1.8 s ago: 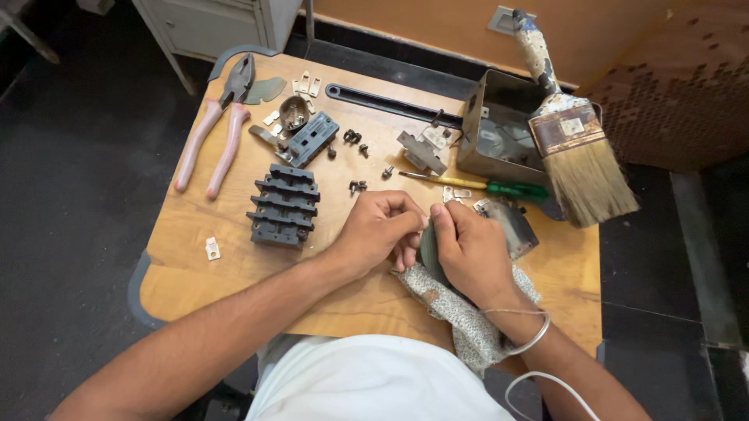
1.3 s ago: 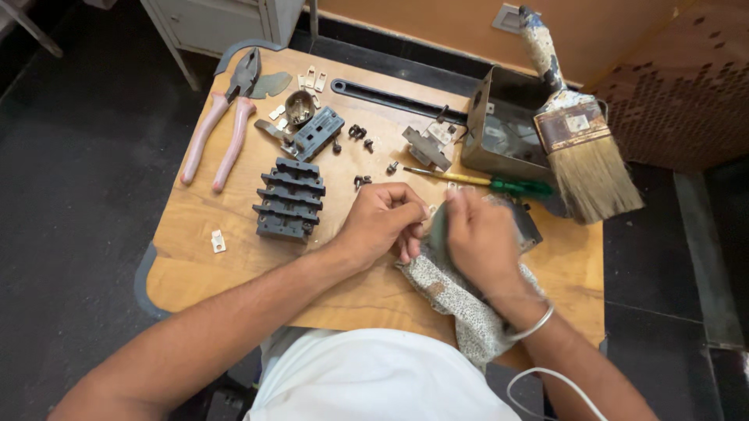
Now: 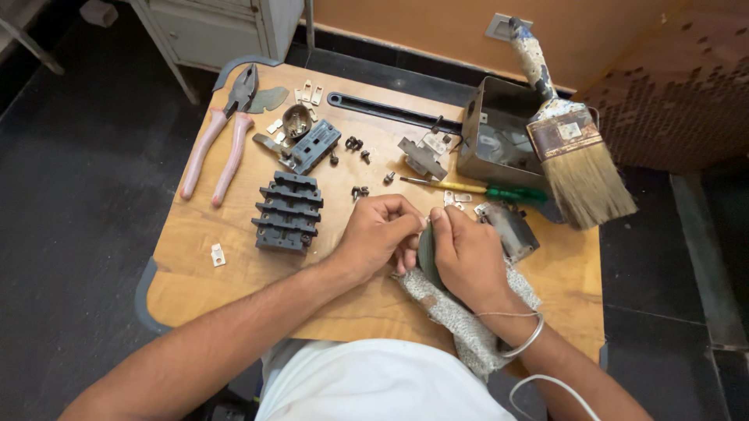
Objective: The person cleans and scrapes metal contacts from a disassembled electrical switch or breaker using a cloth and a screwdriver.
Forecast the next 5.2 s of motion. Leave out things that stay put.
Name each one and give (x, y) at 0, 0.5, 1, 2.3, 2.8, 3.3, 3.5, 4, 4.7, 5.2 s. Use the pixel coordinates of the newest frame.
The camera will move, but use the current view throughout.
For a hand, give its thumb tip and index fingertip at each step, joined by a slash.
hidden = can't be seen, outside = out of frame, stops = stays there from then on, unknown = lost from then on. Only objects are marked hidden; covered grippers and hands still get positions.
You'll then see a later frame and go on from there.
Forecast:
broken green abrasive disc: (427, 253) (441, 242) (431, 250) (431, 254) (435, 249) (441, 250) (438, 249) (437, 247) (460, 215) (358, 115)
left hand: (419, 219)/(420, 228) (423, 218)/(418, 229) (419, 221)/(419, 228) (418, 223)/(418, 233) (419, 224)/(417, 232) (422, 224)/(419, 233) (421, 223)/(420, 233) (419, 221)/(418, 233) (416, 220)/(411, 230) (412, 235)/(411, 241)
right hand: (438, 212)/(441, 227) (453, 200)/(453, 213) (442, 207)/(446, 226) (441, 211)/(444, 228) (445, 206)/(450, 229) (448, 205)/(453, 225) (447, 207)/(454, 226) (448, 204)/(450, 222) (469, 168)/(474, 188) (357, 86)/(363, 78)

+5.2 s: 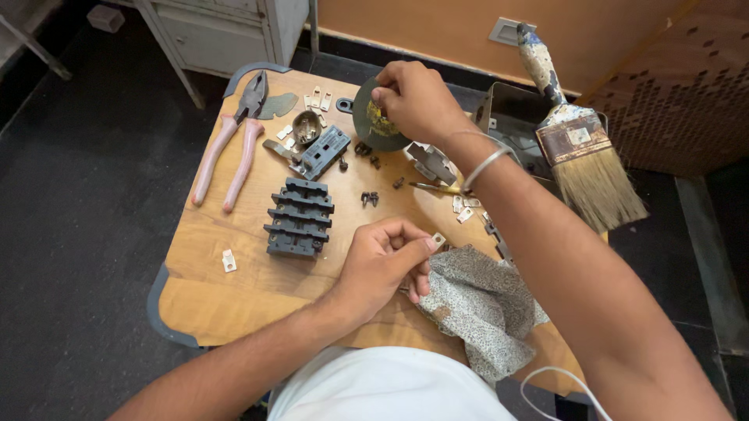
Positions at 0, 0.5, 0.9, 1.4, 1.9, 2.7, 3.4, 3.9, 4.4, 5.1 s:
small flat metal contact: (437, 240) (435, 232) (442, 230) (443, 243) (449, 241) (459, 237) (456, 245) (459, 244) (462, 243) (455, 237)
grey speckled cloth: (482, 306) (483, 303) (495, 300) (490, 307) (479, 302) (490, 310) (487, 325) (481, 328) (478, 326) (495, 328)
left hand: (431, 244)/(430, 250) (429, 237)/(433, 239) (438, 238)/(444, 237) (435, 247)/(445, 241) (439, 253)/(440, 240) (452, 240)/(462, 229) (451, 248)/(461, 235) (461, 258)/(470, 243) (456, 249)/(463, 233) (444, 234)/(453, 234)
right hand: (375, 92)/(380, 84) (461, 258)/(477, 248) (486, 246)/(488, 236) (451, 257)/(441, 224) (460, 236)/(467, 242) (469, 243)/(467, 234) (466, 241)/(467, 238) (461, 247)/(471, 252) (465, 249)/(463, 241) (491, 245)/(510, 262)

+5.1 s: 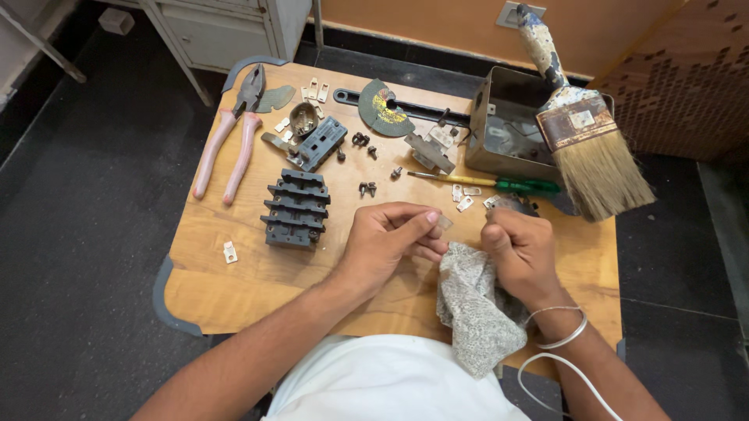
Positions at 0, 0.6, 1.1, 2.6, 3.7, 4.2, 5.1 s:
small flat metal contact: (444, 221) hidden hidden (258, 211) stops
grey speckled cloth: (477, 306) (446, 314) (437, 314) (578, 275) (592, 233) stops
grey switch block with metal clips: hidden hidden hidden (481, 255) (464, 235) stops
left hand: (429, 217)/(440, 217) (201, 227)/(199, 212) (238, 240)/(239, 230) (480, 277)/(474, 246) (394, 270)/(409, 234) (284, 154)/(281, 136) (407, 245)/(408, 229)
right hand: (477, 227)/(498, 244) (463, 227)/(479, 243) (453, 228)/(468, 239) (547, 217)/(540, 222) (653, 314)/(635, 304) (720, 306)/(731, 297) (649, 278)/(663, 224)

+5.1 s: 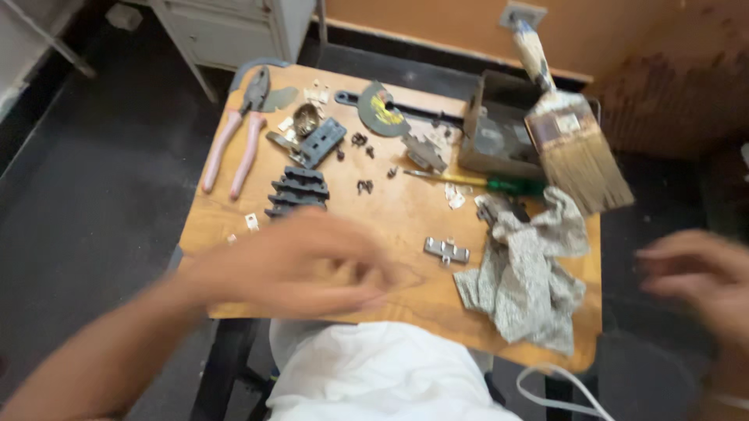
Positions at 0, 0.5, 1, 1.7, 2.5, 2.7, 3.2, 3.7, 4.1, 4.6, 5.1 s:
grey speckled cloth: (527, 271) (494, 275) (503, 264) (459, 269) (471, 262) (468, 264) (458, 274) (458, 275) (464, 287) (452, 283) (474, 279)
grey switch block with metal clips: (446, 250) (446, 276) (439, 257) (433, 258) (412, 216) (426, 227) (427, 256) (436, 238) (435, 227) (436, 238) (437, 237)
left hand: (376, 290)/(379, 273) (444, 297)/(446, 261) (440, 276)/(442, 242) (444, 272)/(440, 237) (425, 236)/(418, 198) (435, 244)/(426, 205) (437, 259)/(442, 228) (437, 253)/(429, 227) (434, 247)/(420, 224) (442, 255)/(426, 232) (439, 257)/(429, 227)
right hand: (623, 309)/(635, 256) (531, 268)/(523, 246) (533, 254)/(538, 245) (454, 243)/(455, 227) (483, 220)/(471, 217) (480, 220)/(460, 221) (453, 223)/(442, 228) (449, 243)/(443, 223) (466, 233)/(457, 234) (476, 223)/(451, 224) (510, 211)/(468, 216)

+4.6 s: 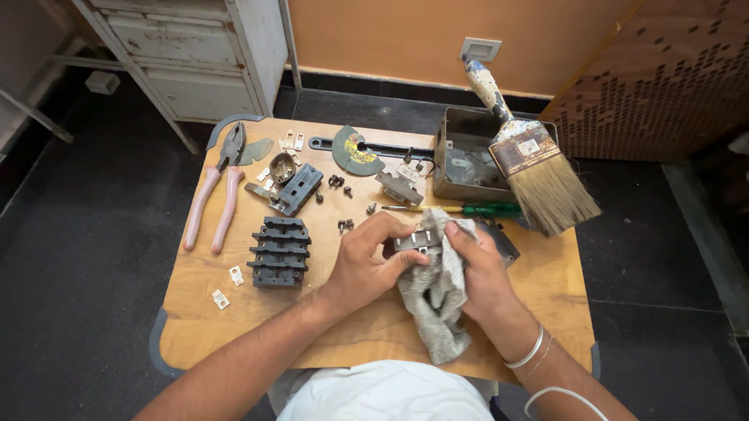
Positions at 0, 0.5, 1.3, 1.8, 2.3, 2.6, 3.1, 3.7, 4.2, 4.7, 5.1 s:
grey speckled cloth: (435, 287) (456, 281) (436, 279) (437, 278) (427, 288) (541, 243) (415, 289) (415, 289) (415, 289) (425, 254) (393, 242)
grey switch block with metal clips: (417, 242) (418, 241) (409, 252) (411, 253) (393, 259) (366, 271) hidden hidden (369, 244) (389, 233) (378, 235)
yellow and green screwdriver: (451, 209) (451, 209) (451, 209) (451, 209) (451, 209) (451, 209) (451, 209) (436, 209) (459, 219) (467, 226) (424, 266)
left hand: (425, 258)/(407, 237) (422, 261)/(410, 231) (417, 260)/(414, 242) (421, 261)/(414, 242) (402, 283)/(380, 262) (375, 291)/(360, 277) (362, 287)/(367, 265) (354, 283)/(365, 243) (376, 262)/(372, 246) (383, 245)/(395, 231) (384, 233)/(397, 232)
right hand: (456, 224)/(432, 226) (487, 209)/(448, 216) (428, 248)/(424, 230) (431, 248)/(428, 220) (441, 272)/(438, 232) (583, 221)/(590, 202) (418, 285)/(426, 228) (452, 221)/(443, 202) (456, 233)/(460, 239) (433, 241)/(432, 230) (414, 275)/(408, 251)

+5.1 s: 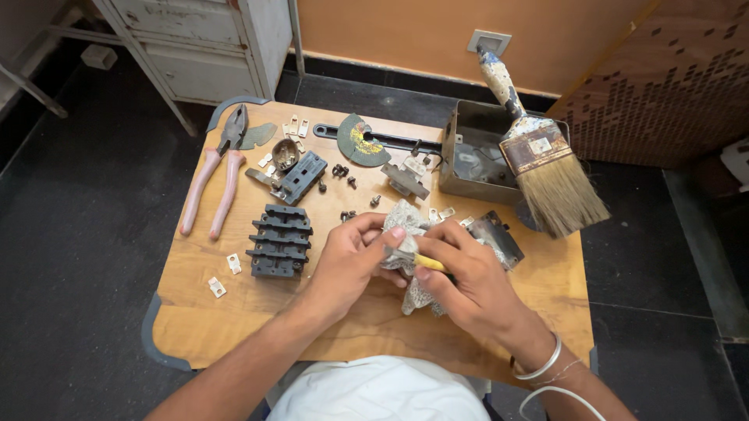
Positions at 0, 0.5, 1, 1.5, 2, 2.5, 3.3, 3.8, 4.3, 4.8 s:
grey speckled cloth: (410, 240) (426, 247) (424, 235) (426, 247) (497, 230) (444, 242) (459, 251) (464, 238) (470, 257) (455, 250)
grey switch block with metal clips: (386, 229) (370, 231) (374, 222) (375, 247) (383, 246) hidden hidden hidden (371, 238) hidden
yellow and green screwdriver: (434, 264) (448, 257) (446, 249) (486, 240) (571, 223) (492, 238) (561, 200) (547, 210) (509, 236) (537, 237)
left hand: (394, 228)/(406, 228) (398, 230)/(395, 213) (384, 220)/(387, 203) (395, 249)/(384, 241) (385, 251)/(371, 242) (440, 259)/(439, 222) (420, 249)/(426, 186) (443, 232)/(417, 196) (458, 261)/(467, 236) (425, 227)/(430, 230)
right hand: (423, 273)/(418, 248) (454, 267)/(453, 263) (454, 264)/(452, 249) (454, 236)/(451, 228) (571, 209)/(549, 206) (463, 233)/(450, 235) (526, 190)/(512, 194) (525, 186)/(511, 194) (499, 221)/(458, 210) (502, 216)/(493, 189)

